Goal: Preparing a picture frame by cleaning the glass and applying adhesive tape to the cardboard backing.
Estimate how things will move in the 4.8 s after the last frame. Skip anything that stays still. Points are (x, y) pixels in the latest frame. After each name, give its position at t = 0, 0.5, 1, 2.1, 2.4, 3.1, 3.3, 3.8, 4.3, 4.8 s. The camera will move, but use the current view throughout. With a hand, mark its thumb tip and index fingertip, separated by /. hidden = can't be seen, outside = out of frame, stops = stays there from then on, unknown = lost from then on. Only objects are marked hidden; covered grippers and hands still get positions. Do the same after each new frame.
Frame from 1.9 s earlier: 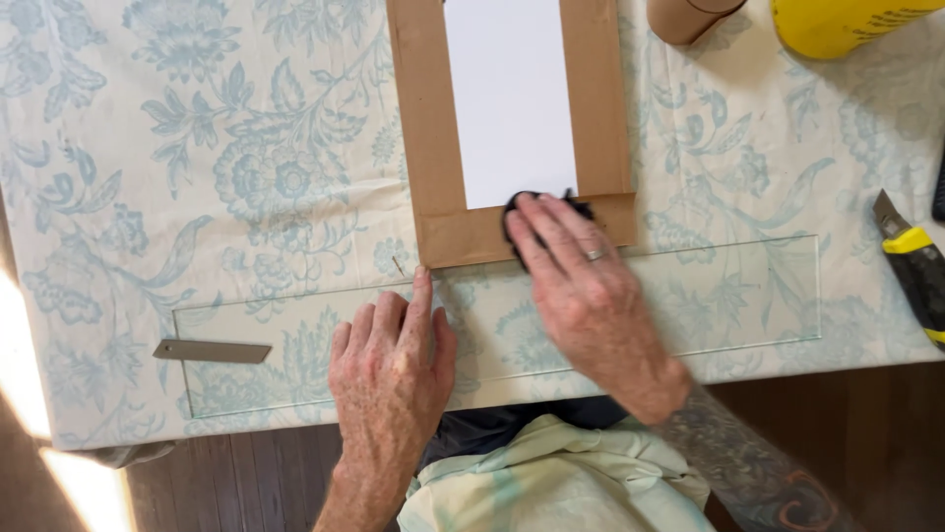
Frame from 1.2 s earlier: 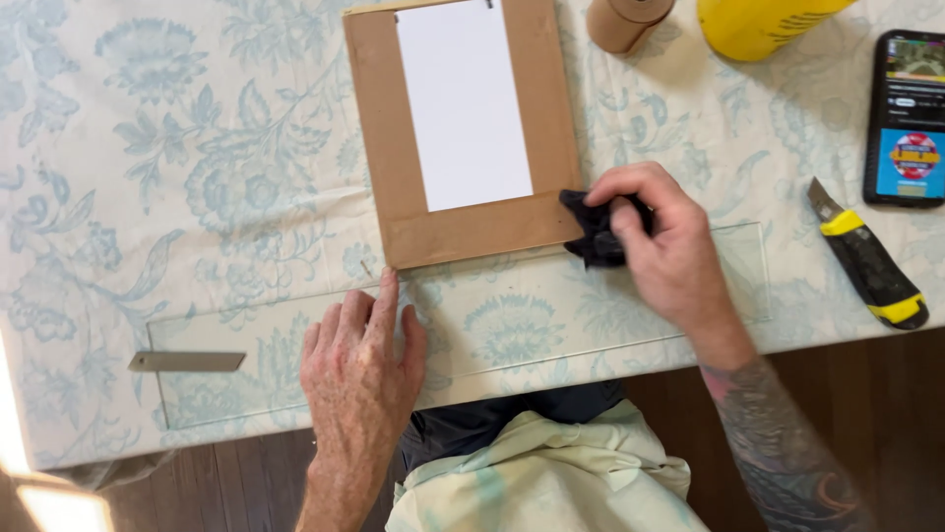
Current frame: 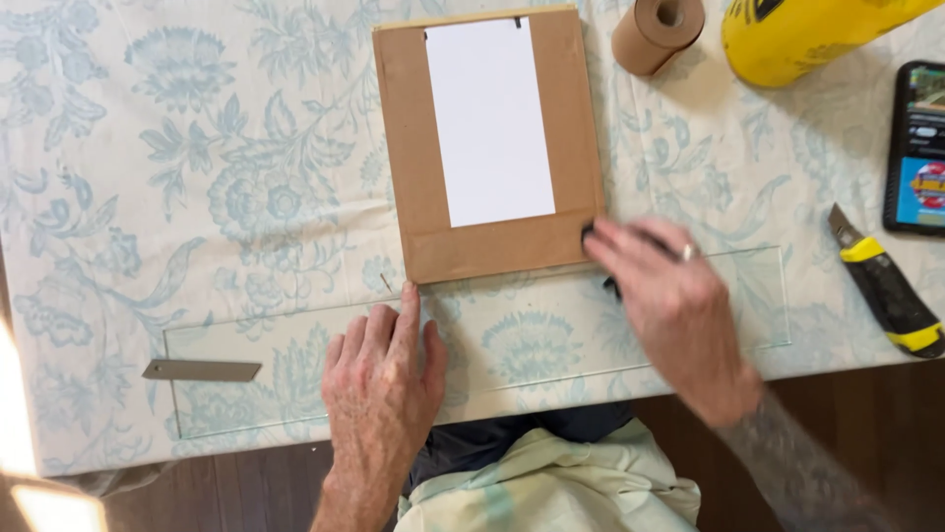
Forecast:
black cloth: (595, 239) (599, 260) (590, 230) (452, 241) (403, 267) (388, 234) (391, 249) (408, 264) (478, 288) (432, 251)
wooden picture frame with taped backing: (490, 143) (493, 145) (489, 146) (473, 142) (469, 147) (470, 149) (467, 149) (468, 154) (488, 156) (481, 132)
left hand: (428, 325)/(411, 289) (425, 323)/(413, 285) (423, 325)/(412, 287) (418, 327)/(403, 286) (415, 328)/(401, 286) (418, 334)/(400, 289) (410, 338)/(395, 306) (365, 297)/(376, 259) (420, 309)/(414, 243) (381, 277)/(391, 236)
right hand: (619, 257)/(595, 234) (615, 281)/(593, 257) (604, 216)/(589, 202) (449, 254)/(431, 229) (412, 272)/(393, 251) (395, 239)/(386, 220) (406, 266)/(387, 243) (403, 291)/(386, 288) (459, 274)/(440, 266) (433, 274)/(420, 265)

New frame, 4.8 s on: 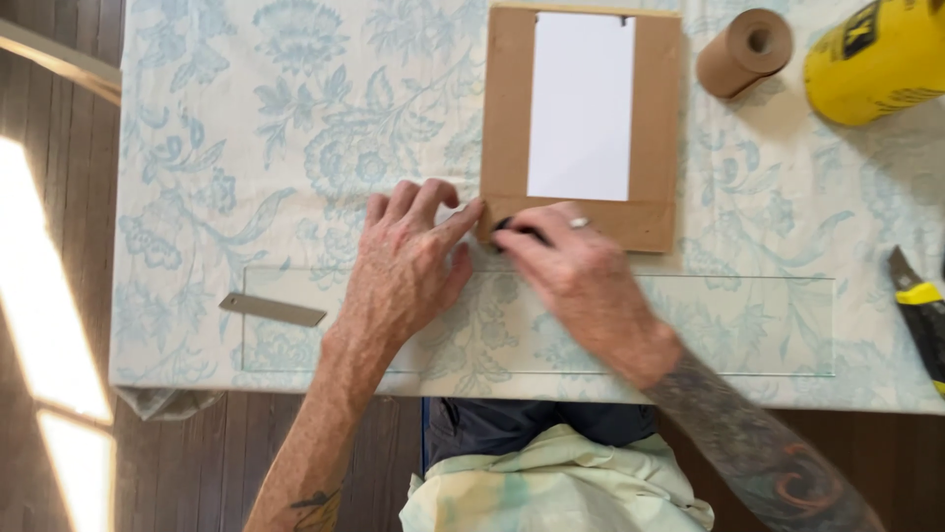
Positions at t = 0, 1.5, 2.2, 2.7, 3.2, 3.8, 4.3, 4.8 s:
black cloth: (514, 232) (813, 229) (840, 254) stops
wooden picture frame with taped backing: (580, 127) (598, 136) (585, 150) (606, 20) (583, 134) (568, 138) (575, 132) (566, 123)
left hand: (459, 251)/(478, 213) (520, 304)/(510, 255) (600, 280)/(572, 264) outside (555, 5)/(564, 9) (624, 63)/(628, 53) (626, 65)/(628, 68) (443, 90)/(455, 43)
right hand: (511, 254)/(501, 244) (822, 241)/(851, 190) (555, 26)/outside (686, 245)/(695, 156) (631, 287)/(594, 239) (641, 347)/(617, 335) (659, 349)/(641, 340) (681, 213)/(672, 180)

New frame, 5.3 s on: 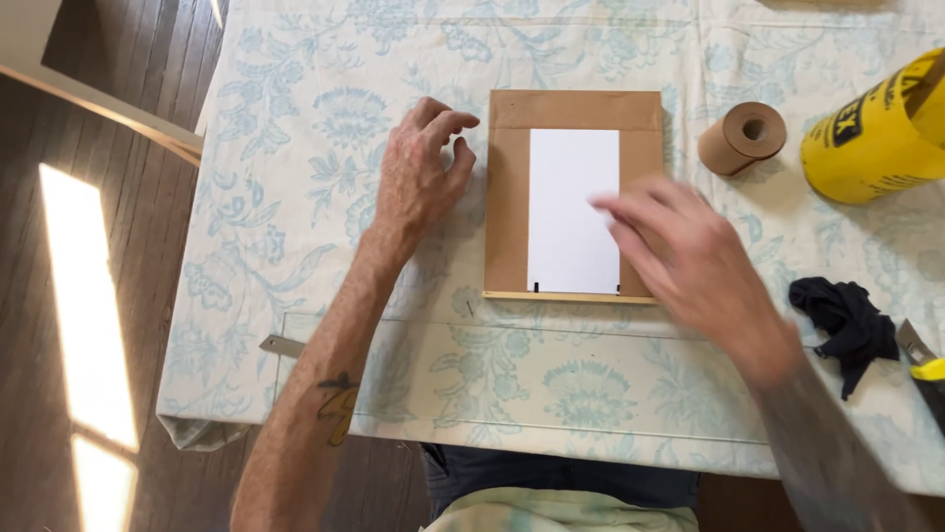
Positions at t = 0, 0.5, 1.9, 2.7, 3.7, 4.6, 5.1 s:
roll of brown paper tape: (741, 139) (741, 139) (741, 139) (741, 139) (607, 366) (588, 274) (596, 280)
left hand: (465, 142)/(474, 126) (495, 165)/(483, 129) (581, 172)/(553, 121) (716, 184)/(707, 140) (634, 401)/(607, 332) (486, 280)/(482, 274) (489, 290)/(483, 278)
right hand: (612, 230)/(594, 204) (518, 113)/(494, 113) (764, 354)/(746, 326) (811, 437)/(796, 407) (605, 393)/(620, 334) (566, 316)/(563, 249) (573, 315)/(569, 253)

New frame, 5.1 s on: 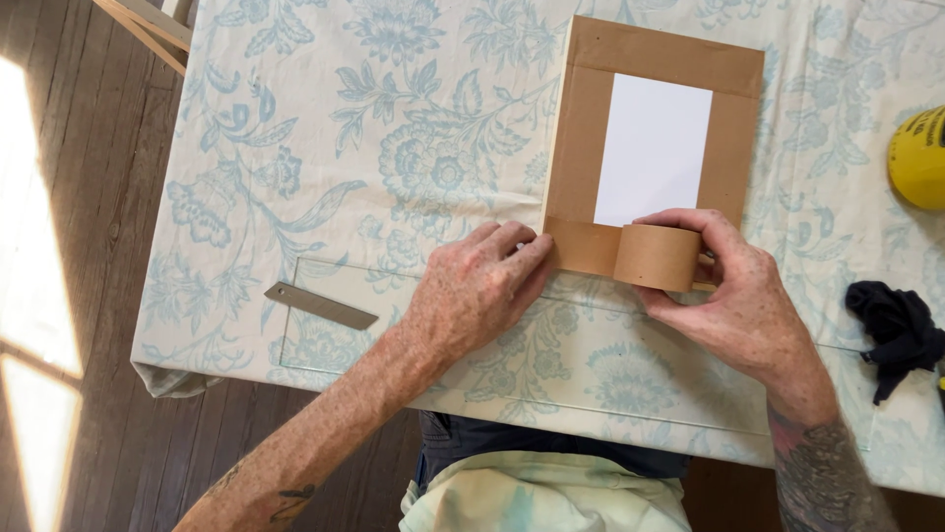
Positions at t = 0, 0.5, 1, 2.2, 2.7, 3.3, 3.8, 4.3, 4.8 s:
roll of brown paper tape: (657, 257) (661, 257) (662, 259) (658, 262) (653, 262) (643, 265) (783, 275) (776, 278) (763, 280)
left hand: (549, 256)/(544, 242) (550, 255)/(541, 249) (550, 252)/(548, 240) (540, 253)/(541, 250) (541, 268)/(525, 270) (546, 260)/(535, 255) (544, 266)/(546, 243) stops
right hand: (639, 295)/(646, 226) (640, 296)/(649, 226) (640, 297)/(652, 227) (637, 298)/(647, 226) (639, 299)/(648, 226) (649, 304)/(654, 230) (784, 314)/(789, 236) (778, 308)/(787, 246) (765, 313)/(768, 245)

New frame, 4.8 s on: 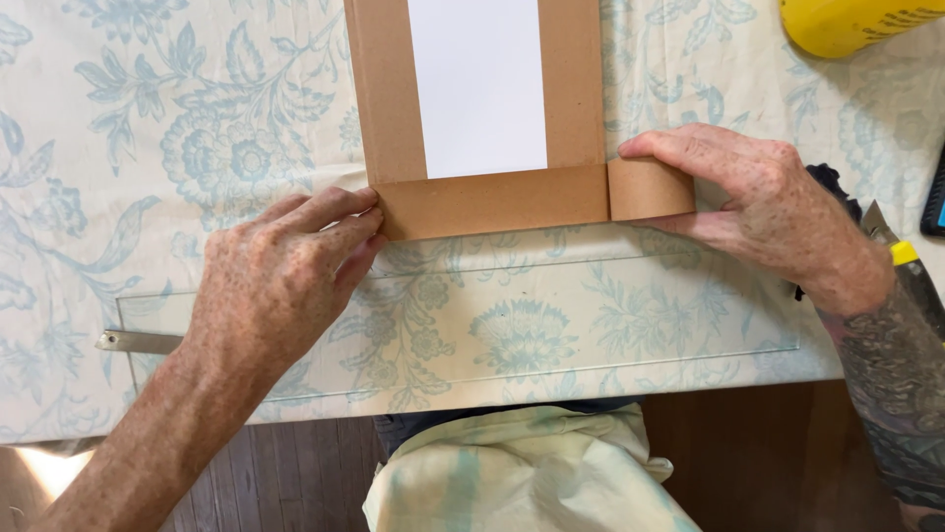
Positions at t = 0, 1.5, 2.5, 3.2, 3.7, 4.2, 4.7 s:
roll of brown paper tape: (650, 188) (707, 167) (747, 204) (727, 190) (731, 188) (758, 197) (752, 217)
left hand: (374, 233)/(374, 214) (585, 224)/(587, 177) (734, 305)/(715, 263) (744, 220)/(735, 193) (747, 222)/(740, 196) (763, 219)/(762, 217) (743, 226)/(741, 215)
right hand: (645, 229)/(629, 149) (725, 191)/(742, 126) (763, 296)/(776, 251) (771, 207)/(763, 189) (786, 201)/(775, 181) (789, 227)/(802, 207) (852, 235)/(865, 218)

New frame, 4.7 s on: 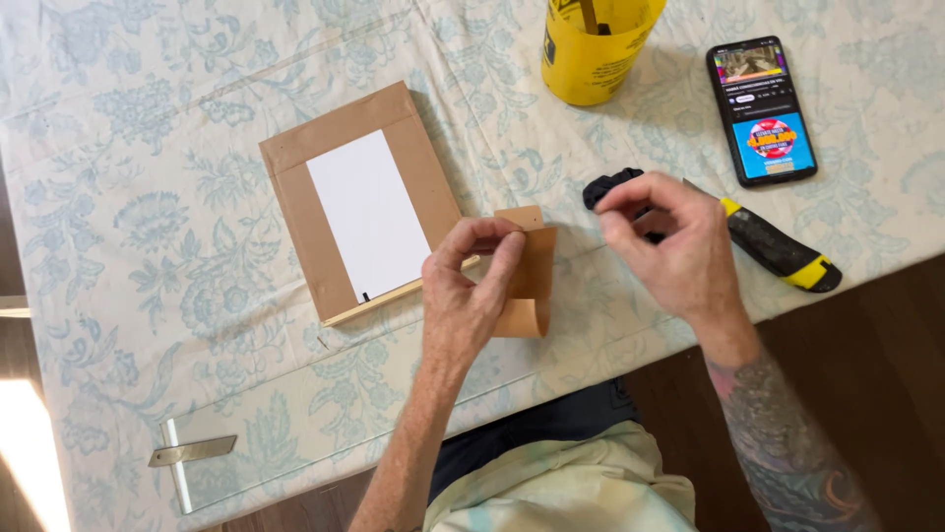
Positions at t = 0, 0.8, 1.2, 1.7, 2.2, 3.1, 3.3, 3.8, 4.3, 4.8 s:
yellow and black utility knife: (771, 244) (771, 244) (771, 244) (771, 244) (771, 244) (762, 232) (751, 230) (681, 238) (654, 242) (641, 227)
left hand: (517, 235)/(515, 229) (474, 246)/(474, 233) (526, 245)/(527, 243) (527, 255)/(531, 255) (492, 256)/(496, 252) (518, 266)/(518, 262) (510, 266)/(514, 258) (529, 278)/(518, 251) (533, 282)/(519, 249) (527, 296)/(531, 250)
right hand: (597, 216)/(593, 203) (563, 223)/(561, 222) (542, 234)/(541, 230) (565, 245)/(562, 225) (561, 243)/(559, 241) (739, 219)/(744, 201) (739, 244)/(751, 199) (674, 257)/(655, 224) (643, 253)/(618, 230) (628, 237)/(597, 209)

